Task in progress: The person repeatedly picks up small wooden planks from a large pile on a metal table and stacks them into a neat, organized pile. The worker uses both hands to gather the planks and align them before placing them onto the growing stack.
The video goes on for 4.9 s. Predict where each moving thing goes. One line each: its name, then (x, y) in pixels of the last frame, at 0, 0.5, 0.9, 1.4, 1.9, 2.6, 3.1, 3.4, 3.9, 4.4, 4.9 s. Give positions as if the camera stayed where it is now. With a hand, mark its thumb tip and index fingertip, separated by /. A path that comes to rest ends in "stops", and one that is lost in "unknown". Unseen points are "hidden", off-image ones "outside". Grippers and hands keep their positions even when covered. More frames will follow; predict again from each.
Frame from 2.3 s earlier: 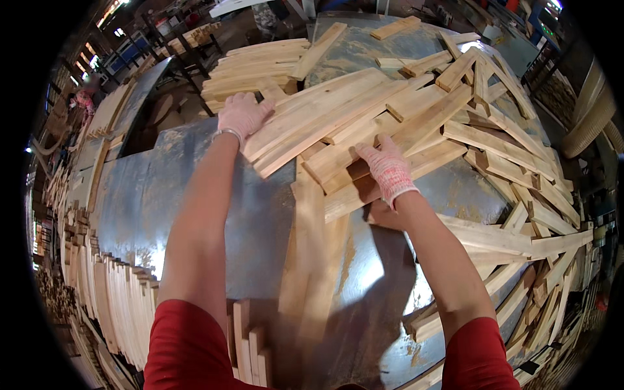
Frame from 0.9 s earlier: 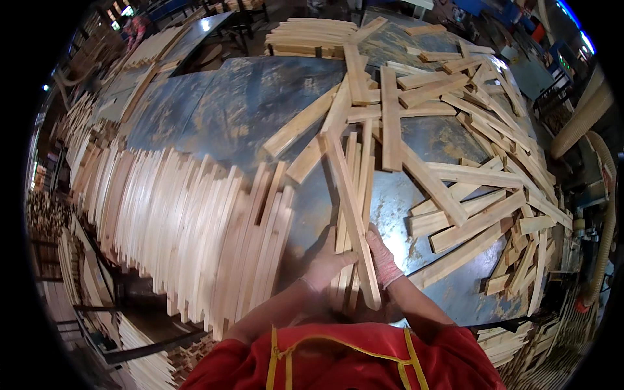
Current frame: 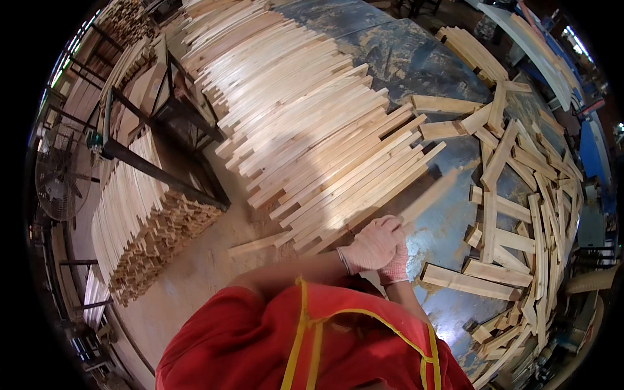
large bundle of aligned wooden planks: (351, 180) (353, 190) (373, 200) (408, 179) (459, 177) (364, 200) (363, 201) (446, 130) (440, 147) (213, 143) (147, 199)
left hand: (395, 247)/(403, 222) (256, 194)/(258, 194) (326, 192)/(317, 199) (396, 171)/(370, 149) (388, 163)/(376, 106) (329, 170)/(326, 168) (354, 177)/(333, 158) (397, 120)/(381, 80) (366, 185)/(348, 132) (171, 240)/(148, 216) (126, 224)/(125, 222)
right hand: (399, 232)/(391, 219) (406, 213)/(399, 215) (421, 199)/(425, 197) (456, 188)/(462, 178) (460, 207)/(472, 194) (393, 240)/(397, 227) (390, 218)/(396, 221) (462, 194)/(476, 183) (441, 216)/(448, 204) (249, 206)/(252, 186) (138, 192)/(151, 172)

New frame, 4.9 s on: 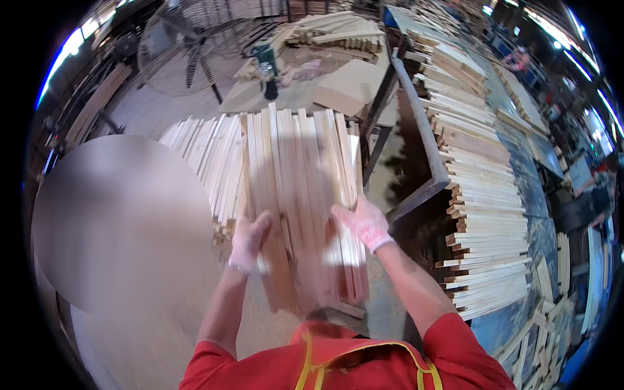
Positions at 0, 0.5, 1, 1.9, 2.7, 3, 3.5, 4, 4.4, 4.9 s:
pale wooden plank: hidden hidden (546, 309) (546, 309) (551, 305) (545, 315) (490, 299) hidden hidden hidden
flat wooden plank: hidden hidden (541, 327) (541, 327) (539, 326) (535, 337) (509, 355) (508, 332) (506, 322) (505, 319)
flat wooden plank: (515, 311) (515, 311) (515, 311) (515, 311) (515, 311) (515, 311) (514, 308) (499, 322) (503, 313) (503, 310)
long curved wooden plank: hidden hidden (489, 379) (489, 379) (489, 379) (489, 379) (489, 379) (489, 379) (481, 377) (502, 343)
long curved wooden plank: hidden hidden (531, 386) (523, 365) (502, 382) stops
left hand: (269, 217)/(256, 201) (306, 169)/(295, 155) (489, 340)/(487, 322) (536, 312)/(545, 300) (540, 306)/(545, 298) (536, 322)/(539, 309) (499, 320)/(507, 303) (477, 347)/(478, 329) (473, 332)/(488, 315) (476, 336)/(489, 318)
right hand: (334, 211)/(357, 200) (342, 284)/(344, 259) (440, 348)/(459, 333) (515, 345)/(520, 344) (534, 323)/(529, 325) (529, 335)/(526, 337) (509, 351)/(509, 356) (483, 339)/(497, 334) (466, 379)/(480, 366) (516, 338)/(504, 340)

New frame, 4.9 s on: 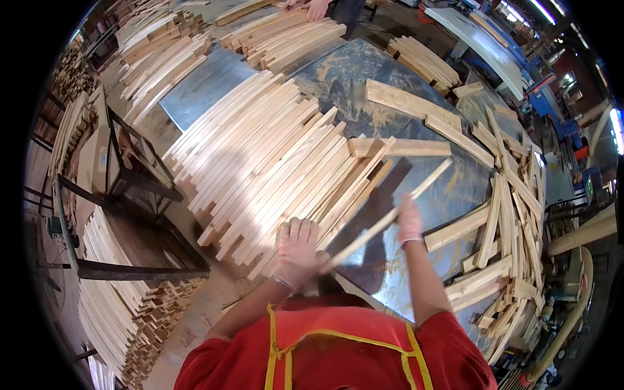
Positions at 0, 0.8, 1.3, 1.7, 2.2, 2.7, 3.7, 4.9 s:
long curved wooden plank: (390, 216) (341, 220) hidden hidden hidden hidden hidden hidden
long curved wooden plank: (458, 228) (446, 172) hidden hidden hidden hidden hidden hidden
bundle of aligned wooden planks: hidden (306, 211) (310, 221) (341, 216) (343, 209) (445, 101) (319, 207) (226, 115)
left hand: (325, 255)/(316, 228) (333, 252)/(321, 227) (223, 245)/(223, 242) (288, 278)/(285, 267) (332, 199)/(305, 190) (383, 135)/(339, 75) (251, 200)/(246, 178) (234, 170)/(235, 150)
right hand: (405, 194)/(398, 203) (441, 164)/(439, 170) (361, 215)/(357, 216) (380, 216)/(386, 209) (374, 204)/(376, 206) (471, 172)/(483, 162) (339, 239)/(354, 230) (446, 164)/(463, 159)

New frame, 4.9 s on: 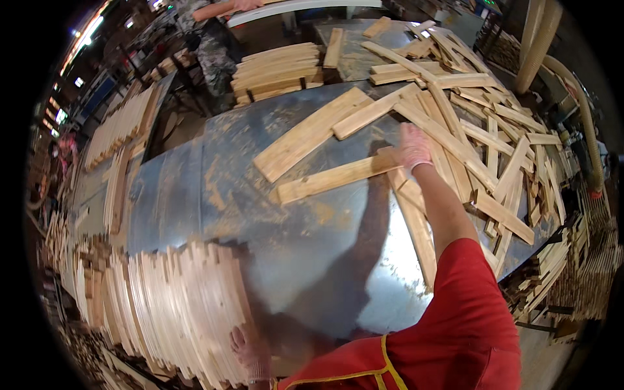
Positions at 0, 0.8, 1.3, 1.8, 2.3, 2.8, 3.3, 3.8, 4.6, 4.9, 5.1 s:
bunch of broad wooden planks: (312, 134) (319, 122) (315, 168) (312, 249) (289, 298) (256, 299) (260, 310) (265, 313) stops
thin curved wooden plank: (339, 176) (407, 123) (363, 167) (305, 250) (279, 304) hidden hidden hidden hidden hidden hidden
straight wooden plank: (375, 111) (375, 111) (375, 111) (375, 111) (375, 111) (375, 111) (370, 163) (303, 292) (312, 278) (307, 275) (313, 297)
pale wooden plank: hidden hidden hidden hidden hidden hidden hidden (243, 307) (333, 190) (375, 54) hidden
left hand: (259, 338)/(242, 326) (293, 155)/(281, 143) (318, 223)/(285, 206) (305, 293)/(315, 286) (299, 353)/(282, 338) (279, 348)/(257, 339) (268, 352)/(248, 342) (278, 344)/(256, 320) (336, 291)/(306, 269) (323, 324)/(297, 309) (315, 323)/(323, 313)
right hand: (395, 148)/(404, 126) (404, 110)/(403, 118) (361, 167)/(355, 172) (340, 249)/(322, 260) (284, 326)/(291, 317) (320, 211)/(311, 187) (358, 201)/(351, 196) (286, 357)/(277, 337) (376, 241)/(365, 236) (424, 216)/(428, 188) (426, 237)/(434, 211)

